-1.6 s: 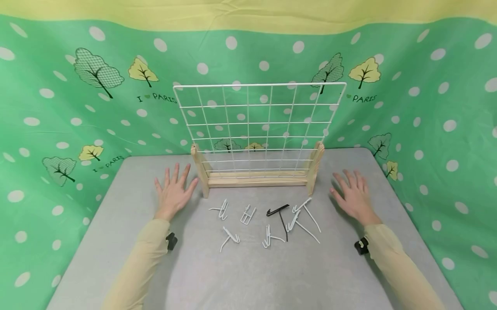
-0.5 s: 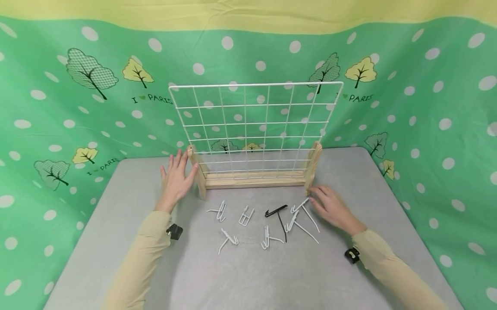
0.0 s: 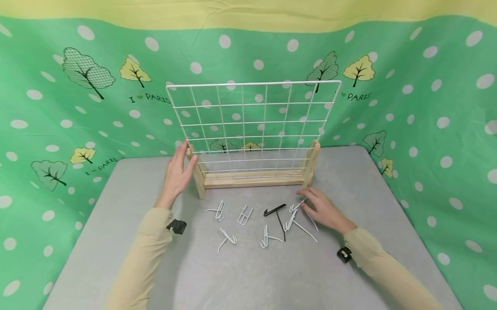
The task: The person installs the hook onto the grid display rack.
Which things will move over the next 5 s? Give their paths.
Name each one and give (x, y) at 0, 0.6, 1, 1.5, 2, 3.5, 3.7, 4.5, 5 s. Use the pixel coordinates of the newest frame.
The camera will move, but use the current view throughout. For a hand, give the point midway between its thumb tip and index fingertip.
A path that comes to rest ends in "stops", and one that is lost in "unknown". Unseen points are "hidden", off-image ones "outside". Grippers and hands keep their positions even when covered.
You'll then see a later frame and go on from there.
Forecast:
long white wire hook: (300, 206) (301, 205) (300, 204) (301, 201) (305, 193) (312, 166) (314, 161) (323, 147) (321, 139)
right hand: (297, 200) (300, 204) (300, 203) (302, 199) (306, 192) (317, 163) (320, 159) (328, 145) (326, 138)

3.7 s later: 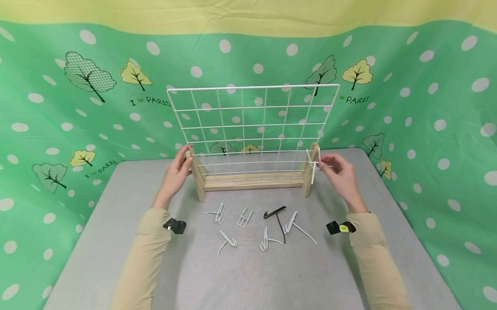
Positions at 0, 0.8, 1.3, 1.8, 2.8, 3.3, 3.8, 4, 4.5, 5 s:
long white wire hook: (314, 164) (322, 150) (321, 142) (322, 134) (323, 118) (321, 123) stops
right hand: (319, 161) (327, 148) (325, 140) (328, 130) (329, 113) (326, 118) (324, 123) (323, 127) (313, 142) (293, 170)

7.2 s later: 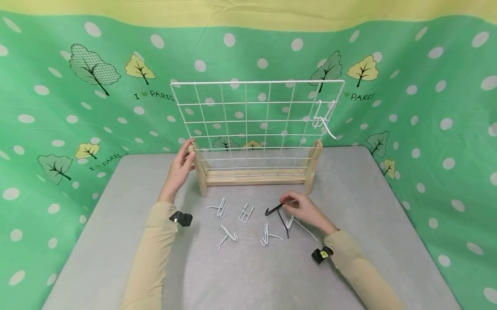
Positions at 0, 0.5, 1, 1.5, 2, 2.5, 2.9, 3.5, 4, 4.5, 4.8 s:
black wire hook: (278, 211) (278, 211) (278, 211) (280, 210) (278, 203) (279, 199) (282, 192) (291, 179) (288, 170) (289, 166) (289, 162)
right hand: (281, 205) (276, 207) (276, 209) (277, 206) (278, 201) (281, 197) (285, 189) (295, 176) (292, 169) (293, 165) (292, 160)

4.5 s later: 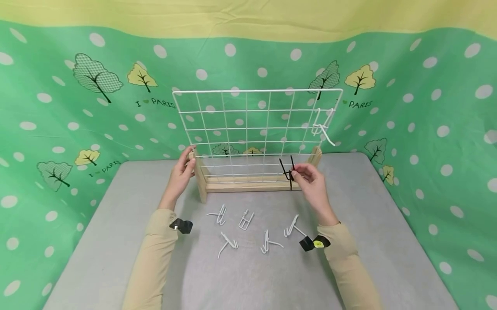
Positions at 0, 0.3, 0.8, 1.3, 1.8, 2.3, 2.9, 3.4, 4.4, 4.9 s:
black wire hook: (289, 172) (289, 168) (287, 159) (284, 148) (283, 138) (283, 131) (280, 125) stops
right hand: (292, 171) (292, 166) (291, 158) (289, 147) (287, 137) (286, 129) (284, 123) (283, 120) (283, 132) (283, 149)

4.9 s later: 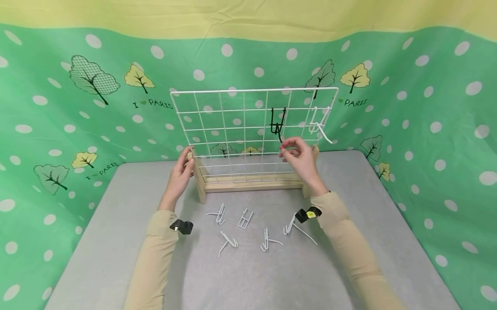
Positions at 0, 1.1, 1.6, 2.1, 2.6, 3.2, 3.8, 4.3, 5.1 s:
long white wire hook: (293, 226) (293, 226) (293, 226) (293, 226) (293, 226) (293, 226) (293, 225) (291, 221) (286, 214)
right hand: (281, 148) (282, 177) (282, 190) (285, 201) (284, 210) (288, 218) (289, 225) (289, 220) (285, 213)

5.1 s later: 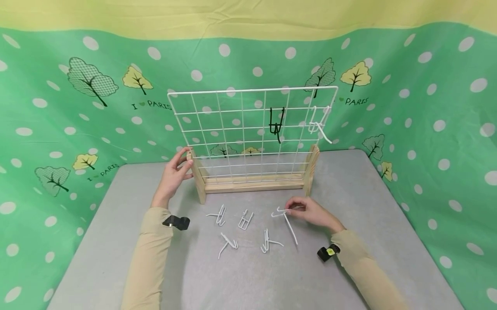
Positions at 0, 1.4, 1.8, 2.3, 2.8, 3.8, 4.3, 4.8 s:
long white wire hook: (285, 215) (268, 195) (260, 183) (257, 174) (253, 169) (240, 156) (234, 148) (231, 141)
right hand: (285, 214) (270, 193) (262, 182) (259, 173) (256, 168) (243, 155) (238, 148) (235, 141)

